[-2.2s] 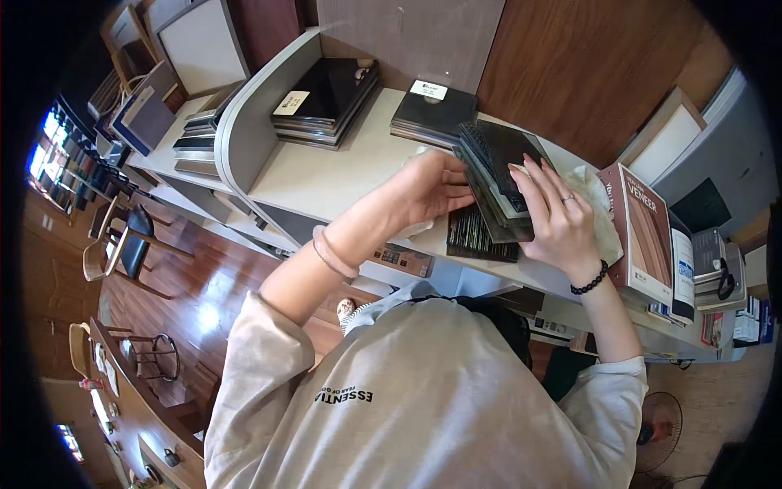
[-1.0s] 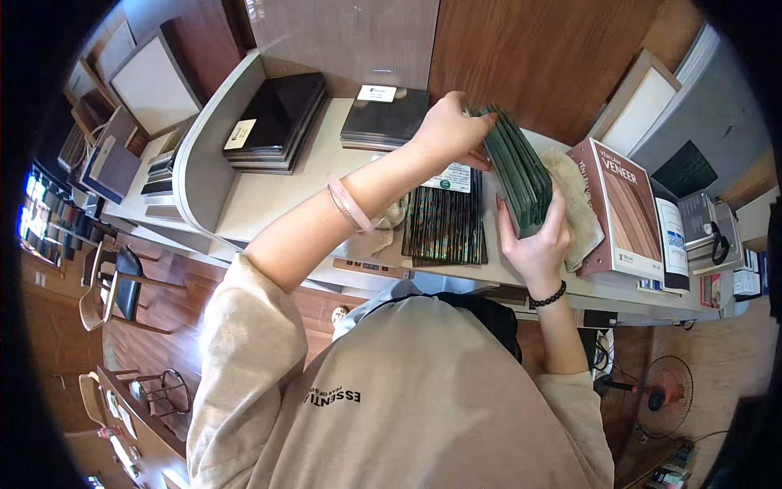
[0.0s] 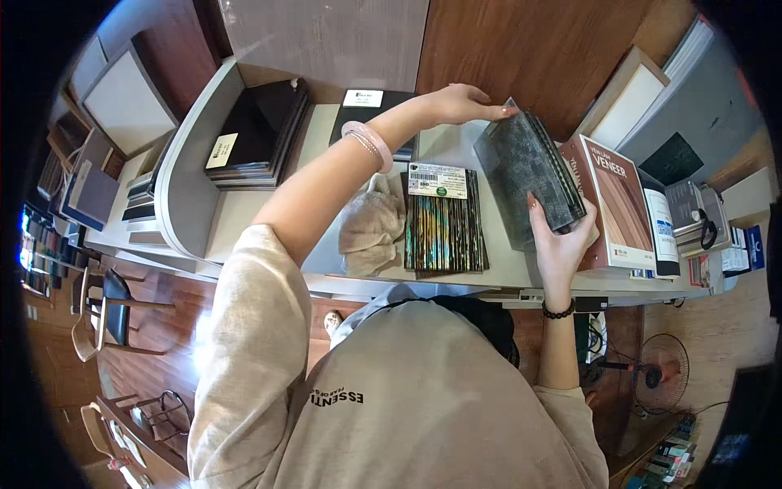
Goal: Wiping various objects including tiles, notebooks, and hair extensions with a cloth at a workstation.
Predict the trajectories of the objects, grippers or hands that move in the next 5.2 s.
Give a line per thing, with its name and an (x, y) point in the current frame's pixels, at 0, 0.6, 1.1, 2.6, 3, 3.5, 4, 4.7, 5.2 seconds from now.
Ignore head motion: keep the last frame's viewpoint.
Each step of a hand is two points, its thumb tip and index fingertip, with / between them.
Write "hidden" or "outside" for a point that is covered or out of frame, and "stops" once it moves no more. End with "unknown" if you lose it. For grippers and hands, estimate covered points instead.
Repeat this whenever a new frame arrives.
stack of green-grey glass tiles: (530, 171) (527, 169) (529, 169) (551, 184) (546, 185) (543, 188) (543, 189) (543, 186) (536, 184)
folded white towel: (573, 210) (573, 210) (565, 180) (632, 207) stops
left hand: (513, 114)/(487, 108) (484, 155)/(512, 147) (487, 156)/(517, 146) (528, 152)/(535, 150) (537, 157)/(541, 160) (541, 159)/(540, 164) (544, 159)/(541, 163) (553, 160)/(545, 166) (489, 166)/(459, 164)
right hand: (533, 203)/(567, 196) (509, 225)/(558, 199) (570, 215)/(581, 188) (539, 219)/(550, 213) (547, 218)/(545, 227) (563, 218)/(546, 234) (562, 218)/(543, 234) (578, 217)/(549, 232) (448, 283)/(490, 231)

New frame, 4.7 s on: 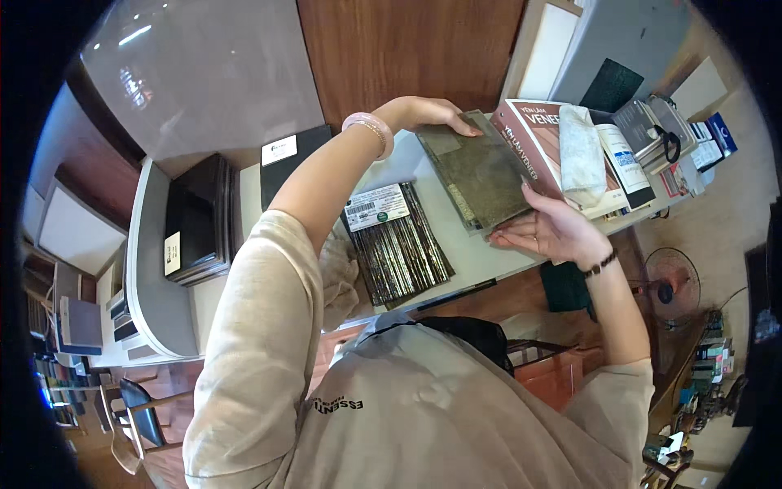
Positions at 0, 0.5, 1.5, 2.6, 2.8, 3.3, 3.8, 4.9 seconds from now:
brown striped glass tile with barcode label: (395, 243) (395, 243) (412, 255) (423, 254) (430, 255) (413, 245) (417, 241) (397, 240)
left hand: (482, 135)/(477, 141) (416, 172)/(388, 178) (415, 174)/(399, 192) (395, 222)/(425, 208) (365, 274)/(386, 198) (362, 330)/(354, 259) (430, 301)/(388, 222) (407, 292)/(392, 235)
right hand: (525, 185)/(502, 208) (418, 301)/(437, 241) (455, 286)/(433, 257) (422, 294)/(420, 295) (431, 288)/(418, 293) (436, 275)/(412, 307) (472, 274)/(452, 310) (457, 275)/(428, 293)

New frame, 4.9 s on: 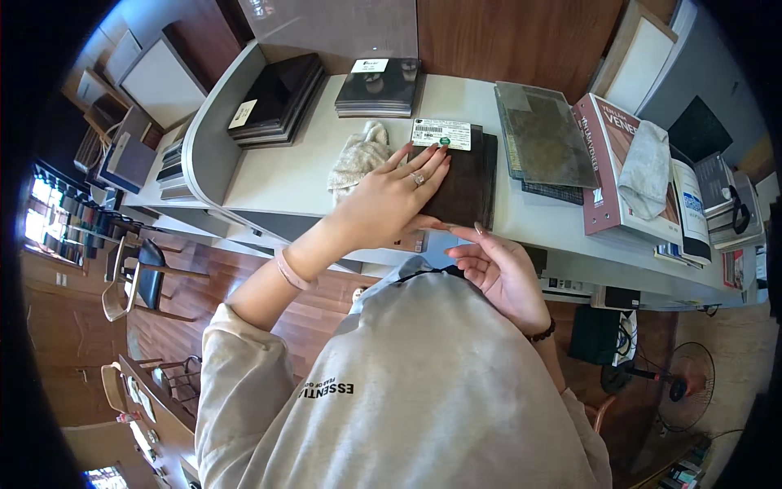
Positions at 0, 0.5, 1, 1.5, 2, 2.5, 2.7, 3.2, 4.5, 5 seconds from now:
brown striped glass tile with barcode label: (450, 175) (444, 175) (446, 174) (451, 136) (421, 107) (412, 158) (365, 183) (262, 208) (229, 200) (285, 202)
crumpled beige cloth: (360, 159) (360, 159) (360, 159) (360, 159) (360, 159) (360, 159) (360, 159) (360, 159) (360, 163) (366, 110)
left hand: (436, 221)/(444, 161) (436, 218)/(443, 159) (437, 224)/(440, 152) (407, 155)/(436, 121) (391, 155)/(395, 126) (387, 199)/(382, 153) (339, 274)/(346, 171) (246, 305)/(287, 161) (186, 207)/(295, 169) (234, 173)/(334, 161)
right hand: (490, 224)/(456, 232) (476, 220)/(476, 186) (480, 208)/(472, 180) (504, 184)/(508, 147) (484, 203)/(484, 180) (417, 131)/(447, 84) (334, 179)/(418, 91) (211, 256)/(297, 124) (363, 169)/(370, 130) (371, 117)/(372, 61)

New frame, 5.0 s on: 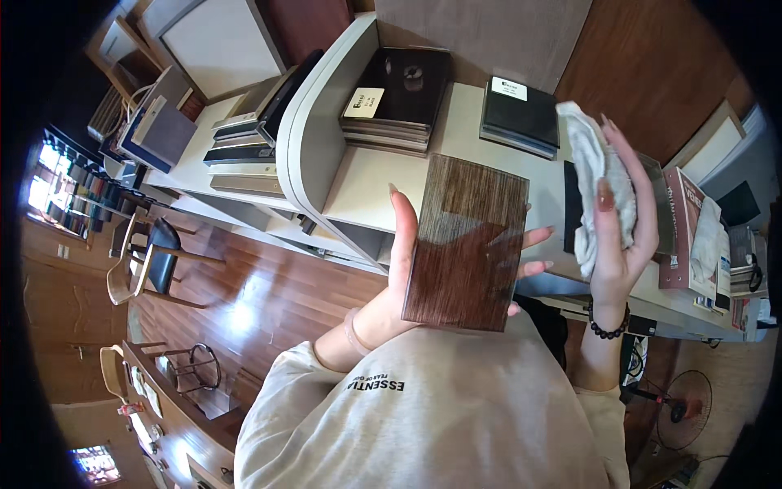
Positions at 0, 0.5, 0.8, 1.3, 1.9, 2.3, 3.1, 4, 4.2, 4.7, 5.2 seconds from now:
brown striped glass tile with barcode label: (467, 243) (489, 232) (470, 248) (517, 204) (480, 190) (491, 195) (509, 159) (445, 142) (426, 178) (455, 194) (503, 227)
crumpled beige cloth: (599, 186) (452, 277) (463, 223) (536, 268) (522, 259) (632, 211) (496, 153) (413, 155) (497, 109) (514, 110) (515, 218)
left hand: (389, 190)/(521, 208) (406, 200)/(540, 209) (381, 202)/(508, 208) (543, 274)/(482, 141) (394, 155)/(467, 128) (415, 155)/(494, 136) (385, 157)/(471, 125) (331, 156)/(428, 128) (328, 159)/(432, 131) (392, 162)/(478, 153) (457, 177)/(528, 178)
right hand: (593, 189)/(609, 138) (493, 325)/(458, 308) (487, 273)/(469, 231) (576, 220)/(543, 177) (561, 203)/(551, 174) (655, 220)/(686, 182) (488, 200)/(483, 166) (424, 230)/(382, 198) (471, 174)/(449, 131) (492, 188)/(475, 137) (543, 280)/(522, 243)

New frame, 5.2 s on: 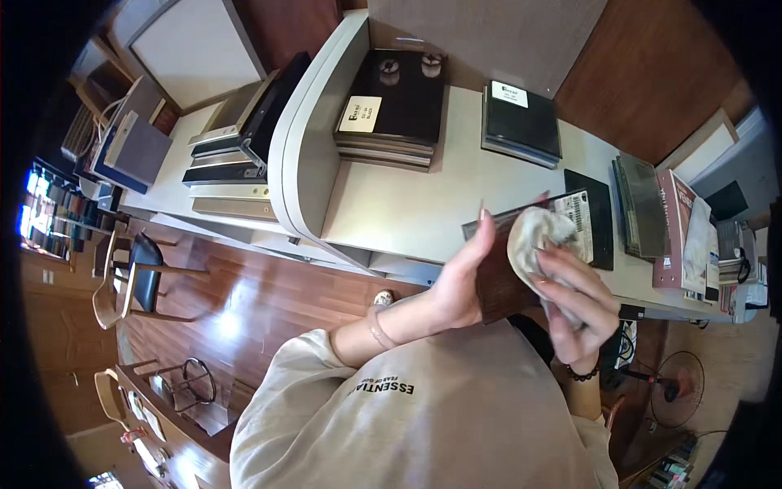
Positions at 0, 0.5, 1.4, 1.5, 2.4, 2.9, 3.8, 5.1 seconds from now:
brown striped glass tile with barcode label: (525, 254) (219, 231) (291, 186) (303, 187) (392, 187) (434, 201) (491, 231) (422, 222)
crumpled beige cloth: (540, 248) (443, 208) (468, 200) (519, 211) (524, 227) (527, 236) (606, 215) (606, 215)
folded white towel: (698, 242) (698, 242) (698, 242) (698, 242) (698, 242) (698, 242) (708, 180) (577, 298)
left hand: (483, 205)/(547, 199) (175, 272)/(207, 209) (183, 212)/(197, 174) (187, 204)/(216, 159) (272, 168)/(343, 133) (336, 183)/(401, 145) (386, 202)/(481, 172) (346, 167)/(447, 173)
right hand: (561, 302)/(545, 272) (436, 219)/(443, 184) (485, 218)/(487, 194) (514, 235)/(515, 211) (436, 244)/(436, 228) (537, 251)/(547, 229) (735, 220)/(733, 195) (704, 286)/(706, 257)

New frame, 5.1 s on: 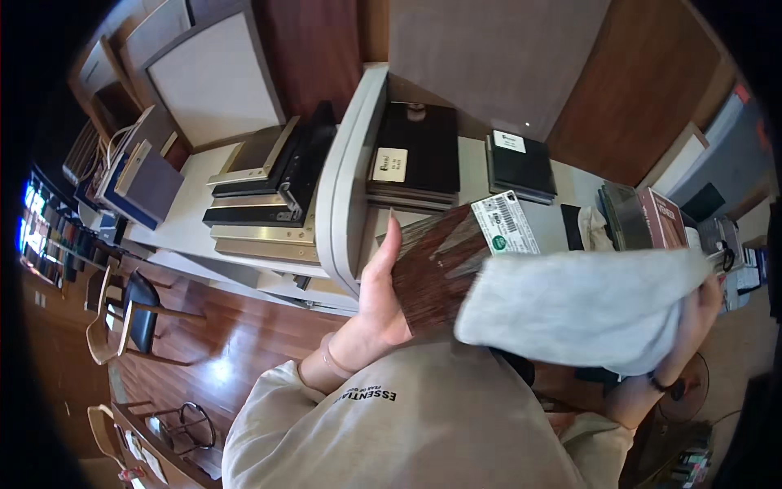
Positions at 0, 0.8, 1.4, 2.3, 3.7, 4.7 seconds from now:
brown striped glass tile with barcode label: (455, 259) (465, 279) (474, 295) (554, 289) (535, 238) (506, 277)
folded white towel: (580, 308) (537, 283) (523, 229) (585, 253) (591, 214) (524, 266)
left hand: (390, 215)/(470, 218) (454, 256)/(525, 244) (394, 255)/(490, 227) (532, 302)/(528, 274) (520, 254)/(519, 235) (498, 253)/(511, 263)
right hand: (683, 274)/(681, 252) (550, 313)/(559, 221) (559, 259)/(546, 234) (615, 257)/(602, 243) (599, 254)/(594, 230) (536, 306)/(535, 265)

